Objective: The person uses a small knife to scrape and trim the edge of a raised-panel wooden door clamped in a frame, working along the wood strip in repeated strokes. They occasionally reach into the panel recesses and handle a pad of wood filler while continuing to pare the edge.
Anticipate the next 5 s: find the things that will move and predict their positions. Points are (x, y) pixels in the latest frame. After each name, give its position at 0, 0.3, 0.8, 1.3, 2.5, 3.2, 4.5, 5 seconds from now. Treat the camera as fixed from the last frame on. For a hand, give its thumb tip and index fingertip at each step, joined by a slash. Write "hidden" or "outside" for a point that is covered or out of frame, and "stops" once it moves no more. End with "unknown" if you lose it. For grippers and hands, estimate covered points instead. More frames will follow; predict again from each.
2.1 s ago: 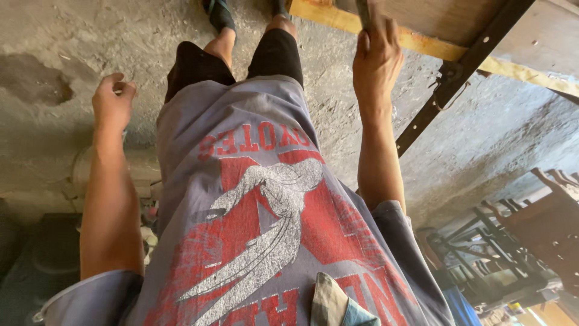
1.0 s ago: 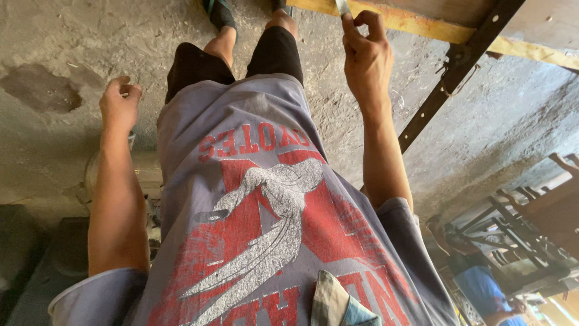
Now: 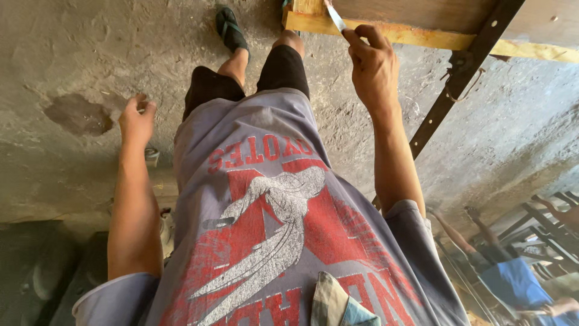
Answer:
small knife: (338, 22) (352, 41) (338, 34) (340, 35) (346, 36) (336, 42) (366, 21) (367, 46)
left hand: (154, 101)/(143, 93) (156, 98)/(144, 89) (187, 76)/(174, 57) (275, 58)/(261, 9) (240, 62)/(219, 19) (244, 60)/(224, 21) (230, 63)/(210, 23) (218, 61)/(198, 21)
right hand: (353, 48)/(345, 32) (358, 50)/(354, 44) (353, 57)/(348, 44) (354, 53)/(346, 41) (365, 42)/(353, 34) (347, 53)/(337, 41) (379, 26)/(366, 19) (374, 57)/(375, 45)

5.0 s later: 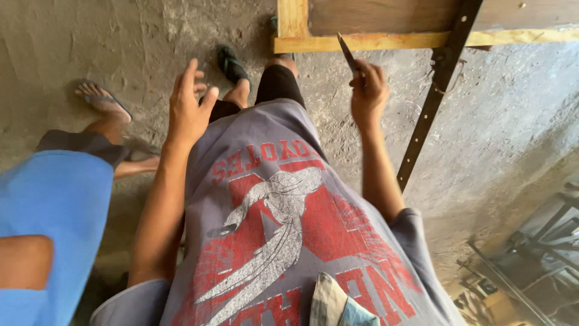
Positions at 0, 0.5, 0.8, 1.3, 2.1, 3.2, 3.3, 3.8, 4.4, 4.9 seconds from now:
small knife: (349, 58) (345, 53) (330, 69) (352, 41) (337, 68) (411, 90) (411, 87) (391, 32) outside outside
left hand: (214, 91)/(193, 59) (210, 88)/(194, 52) (209, 90)/(192, 54) (214, 91)/(199, 55) (224, 82)/(210, 47) outside outside (152, 125)/(135, 121) (206, 134)/(201, 128) (133, 113)/(125, 106)
right hand: (358, 67)/(355, 55) (335, 64)/(347, 45) (324, 83)/(330, 66) (343, 53)/(354, 36) (342, 84)/(348, 70) (405, 106)/(413, 92) (406, 103)/(413, 89) (398, 42)/(397, 38) (353, 17)/(350, 2) (345, 26)/(348, 3)

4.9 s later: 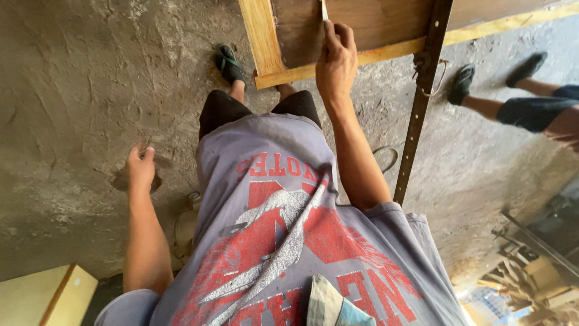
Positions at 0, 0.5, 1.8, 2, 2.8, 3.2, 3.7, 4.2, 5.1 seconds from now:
small knife: (325, 14) (332, 8) (319, 7) (329, 14) (326, 1) (300, 6) (305, 4) (308, 4) (357, 32)
left hand: (152, 146)/(144, 140) (160, 124)/(152, 114) (163, 119)/(155, 110) (160, 122)/(154, 113) (203, 81)/(193, 53) (243, 91)/(240, 63) (236, 96)/(231, 68) (234, 89)/(229, 61) (239, 87)/(238, 60)
right hand: (329, 41)/(328, 21) (332, 33)/(331, 11) (323, 31)/(323, 12) (330, 30)/(329, 16) (327, 20)/outside (296, 25)/(297, 4) (311, 19)/outside (317, 19)/outside (365, 41)/(371, 27)

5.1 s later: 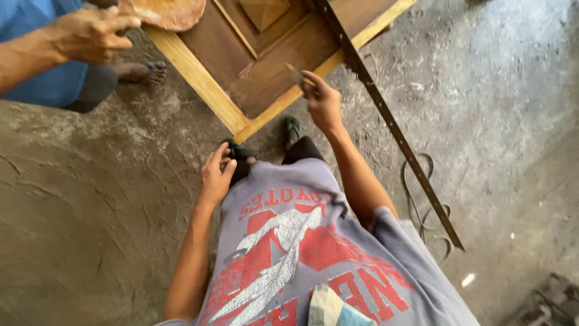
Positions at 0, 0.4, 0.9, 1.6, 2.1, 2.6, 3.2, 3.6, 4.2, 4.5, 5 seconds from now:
small knife: (299, 81) (420, 72) (401, 88) (383, 88) (385, 87) stops
left hand: (233, 161)/(225, 143) (250, 121)/(243, 106) (272, 51)/(256, 34) (260, 35)/(258, 36) (265, 32)/(263, 36) (269, 21)/(259, 8) (270, 21)/(264, 18) (271, 19)/(265, 17) (273, 20)/(261, 1) (274, 18)/(262, 1) (275, 18)/outside
right hand: (307, 83)/(306, 72) (413, 84)/(426, 67) (396, 98)/(403, 85) (379, 101)/(383, 88) (382, 100)/(387, 86) (382, 98)/(385, 87) stops

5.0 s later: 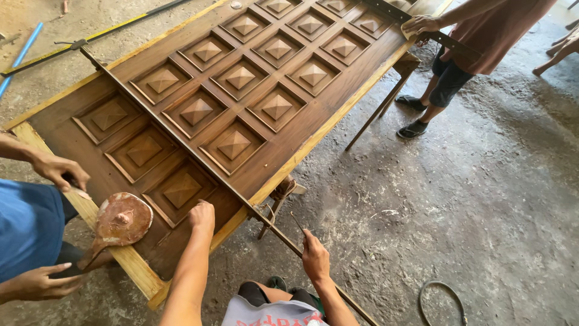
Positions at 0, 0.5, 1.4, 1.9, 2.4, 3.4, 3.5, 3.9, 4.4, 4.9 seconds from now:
small knife: (300, 228) (301, 227) (301, 228) (300, 227) (300, 227) (307, 230) (305, 227) (301, 224) (237, 228) (242, 202)
wooden paddle with wood filler: (122, 220) (122, 220) (122, 220) (122, 220) (122, 220) (122, 220) (122, 220) (122, 220) (112, 224) (145, 179)
left hand: (204, 202)/(197, 192) (204, 202)/(197, 193) (203, 201)/(196, 196) (204, 203)/(196, 195) (203, 202)/(197, 193) (207, 200)/(208, 201) (209, 211)/(207, 204) (173, 288)/(160, 280) (99, 252)/(107, 252) (127, 207)/(137, 205)
right hand: (305, 239)/(305, 229) (305, 239)/(306, 229) (305, 239)/(305, 229) (305, 239)/(305, 229) (306, 239)/(306, 230) (308, 240)/(306, 228) (308, 240)/(306, 228) (303, 233)/(301, 226) (246, 238)/(240, 232) (248, 212)/(245, 204)

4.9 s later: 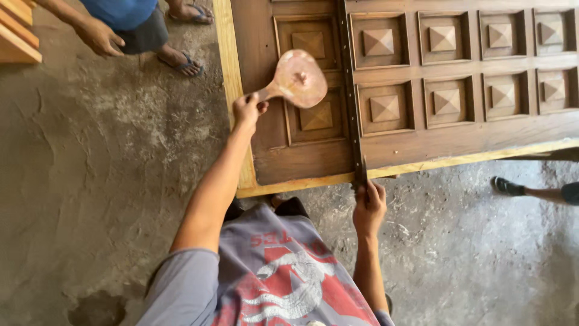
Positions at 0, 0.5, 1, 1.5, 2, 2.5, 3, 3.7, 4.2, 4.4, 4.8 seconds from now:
small knife: (365, 174) (345, 93) (323, 86) (318, 84) (263, 106) (247, 95) stops
wooden paddle with wood filler: (299, 80) (313, 71) stops
left hand: (258, 87)/(265, 91) (252, 133)/(242, 118) (186, 267)/(174, 267) (204, 230)/(190, 223) (189, 263)/(180, 263) (187, 271)/(183, 270) (213, 183)/(205, 169) (232, 169)/(236, 146) stops
right hand: (363, 186)/(365, 178) (338, 104)/(338, 94) (331, 97)/(326, 88) (327, 95)/(319, 82) (272, 112)/(263, 100) (249, 101)/(246, 96) (254, 109)/(248, 103) (254, 102)/(246, 92) (258, 101)/(250, 95) (257, 100)/(248, 96) (254, 101)/(242, 96)

